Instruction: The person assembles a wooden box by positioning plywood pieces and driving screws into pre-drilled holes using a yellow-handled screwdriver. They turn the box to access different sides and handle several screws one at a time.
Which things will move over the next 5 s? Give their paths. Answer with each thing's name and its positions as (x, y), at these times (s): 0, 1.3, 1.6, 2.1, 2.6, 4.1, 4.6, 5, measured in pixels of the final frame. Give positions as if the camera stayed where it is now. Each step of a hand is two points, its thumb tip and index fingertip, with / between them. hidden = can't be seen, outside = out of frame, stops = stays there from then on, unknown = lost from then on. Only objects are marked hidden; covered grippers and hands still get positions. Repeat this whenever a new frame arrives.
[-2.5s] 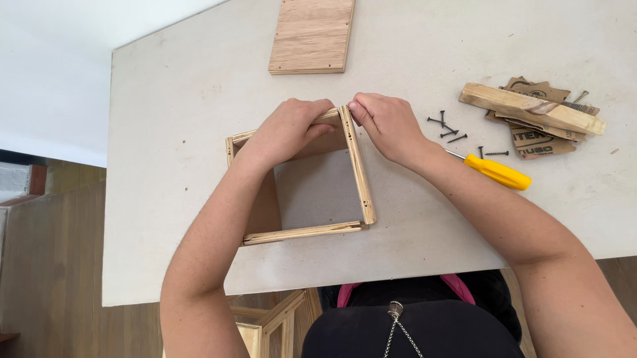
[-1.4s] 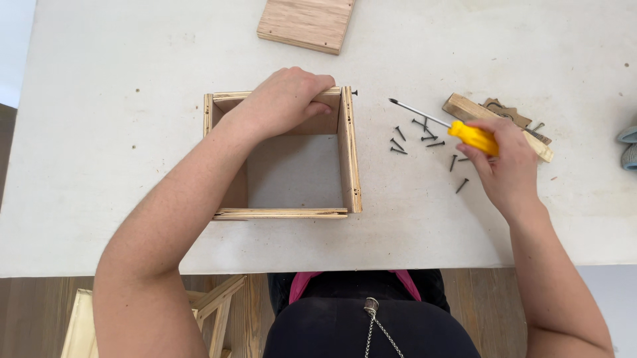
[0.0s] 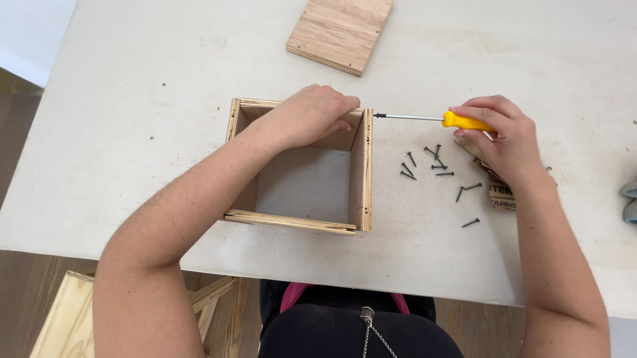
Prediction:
yellow-handled screwdriver: (446, 119) (456, 111) (458, 107) (459, 115) (456, 110) (453, 117) (450, 109) (450, 107)
left hand: (348, 128)/(333, 119) (232, 82)/(259, 60) (242, 118)/(252, 76) (242, 125)/(256, 105) (232, 115)/(238, 84) (330, 238)/(327, 214) (360, 231)/(341, 202) (410, 218)/(370, 204)
right hand: (458, 127)/(455, 111) (484, 120)/(496, 103) (494, 115)/(511, 100) (502, 127)/(494, 109) (495, 118)/(506, 104) (490, 124)/(507, 110) (480, 118)/(494, 104) (481, 116)/(492, 100)

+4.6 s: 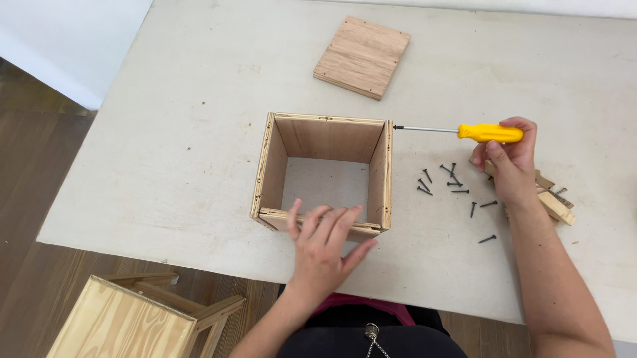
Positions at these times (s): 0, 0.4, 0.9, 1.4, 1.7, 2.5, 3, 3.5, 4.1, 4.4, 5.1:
left hand: (377, 237)/(359, 210) (425, 227)/(386, 214) (392, 212)/(390, 196) (392, 215)/(383, 209) (392, 218)/(382, 214) (366, 131)/(343, 125) (369, 139)/(351, 127) stops
right hand: (491, 140)/(504, 127) (492, 139)/(501, 124) (495, 142)/(508, 124) (508, 140)/(524, 123) (514, 131)/(508, 127) (480, 137)/(494, 120) (486, 136)/(473, 123) (476, 146)/(492, 123) (473, 129)/(465, 143) (479, 160)/(496, 139) (468, 154)/(484, 131)

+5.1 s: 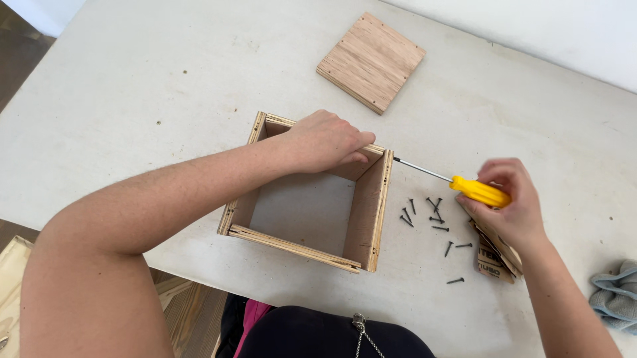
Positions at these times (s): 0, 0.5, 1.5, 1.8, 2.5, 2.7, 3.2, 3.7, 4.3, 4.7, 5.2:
yellow-handled screwdriver: (456, 183) (457, 176) (454, 172) (458, 171) (445, 171) (451, 168) (456, 172) (450, 169) (449, 177) (443, 179) (454, 177)
right hand: (461, 199)/(483, 181) (479, 178)/(471, 179) (480, 164)/(468, 181) (466, 187)/(487, 170) (462, 177)/(465, 184) (462, 186)/(472, 163) (465, 192)/(478, 176) (468, 171)/(462, 175) (453, 194)/(458, 177) (451, 174)/(453, 185) (453, 188)/(461, 172)

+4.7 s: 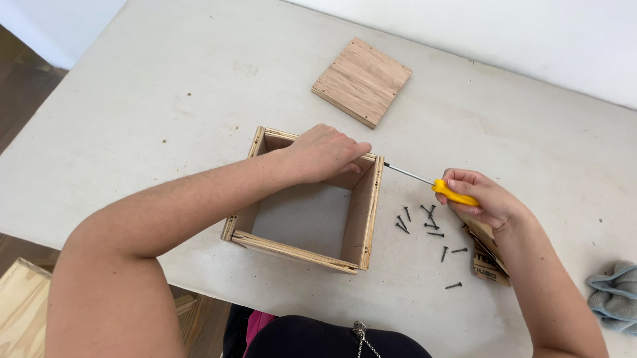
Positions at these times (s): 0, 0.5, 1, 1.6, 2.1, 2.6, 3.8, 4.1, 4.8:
yellow-handled screwdriver: (438, 186) (447, 183) (440, 181) (405, 165) (405, 175) (435, 199) (419, 257) stops
left hand: (358, 168)/(346, 154) (361, 166)/(355, 158) (360, 167)/(356, 158) (367, 166)/(365, 158) (366, 165)/(359, 157) (382, 161)/(382, 141) (365, 270)/(360, 256) (368, 272)/(363, 259) (366, 266)/(359, 254)
right hand: (446, 181)/(448, 192) (448, 194)/(455, 178) (446, 182)/(442, 184) (398, 172)/(392, 171) (404, 189)/(403, 174) (441, 217)/(447, 195) (441, 268)/(448, 254) (467, 271)/(473, 265) (439, 263)/(442, 259)

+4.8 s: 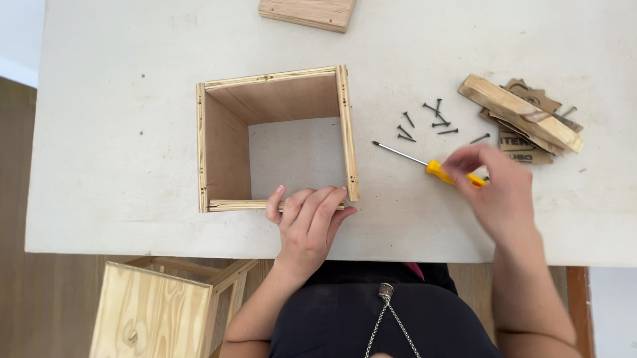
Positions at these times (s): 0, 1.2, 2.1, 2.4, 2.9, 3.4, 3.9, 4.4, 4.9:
left hand: (352, 203)/(341, 192) (345, 206)/(341, 190) (344, 206)/(341, 188) (344, 207)/(341, 189) (345, 206)/(343, 190) (342, 206)/(341, 191) (341, 206)/(341, 189) (347, 221)/(344, 191) (337, 213)/(336, 191)
right hand: (447, 170)/(448, 166) (369, 203)/(380, 197) (360, 195)/(361, 192) (370, 190)/(365, 195) (368, 199)/(368, 202) (367, 193)/(377, 212) (366, 205)/(366, 191) (362, 207)/(362, 181) (355, 200)/(339, 179)

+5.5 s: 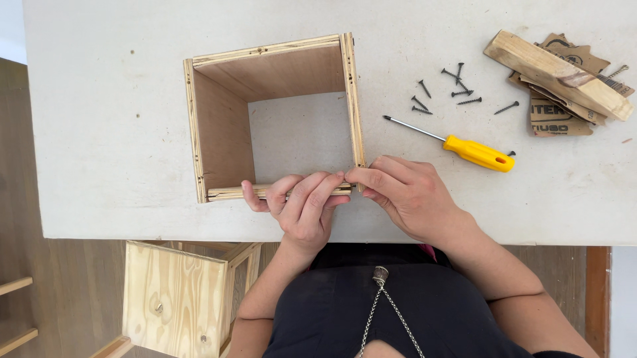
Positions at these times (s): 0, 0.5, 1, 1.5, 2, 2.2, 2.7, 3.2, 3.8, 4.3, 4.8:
right hand: (365, 188)/(344, 173) (374, 191)/(375, 169) (369, 190)/(373, 177) (371, 180)/(368, 176) (372, 178)/(369, 175) (372, 171)/(379, 192) (369, 180)/(374, 182) (371, 181)/(374, 180) (383, 172)/(376, 190) (374, 182)/(372, 176) (375, 182)/(374, 177)

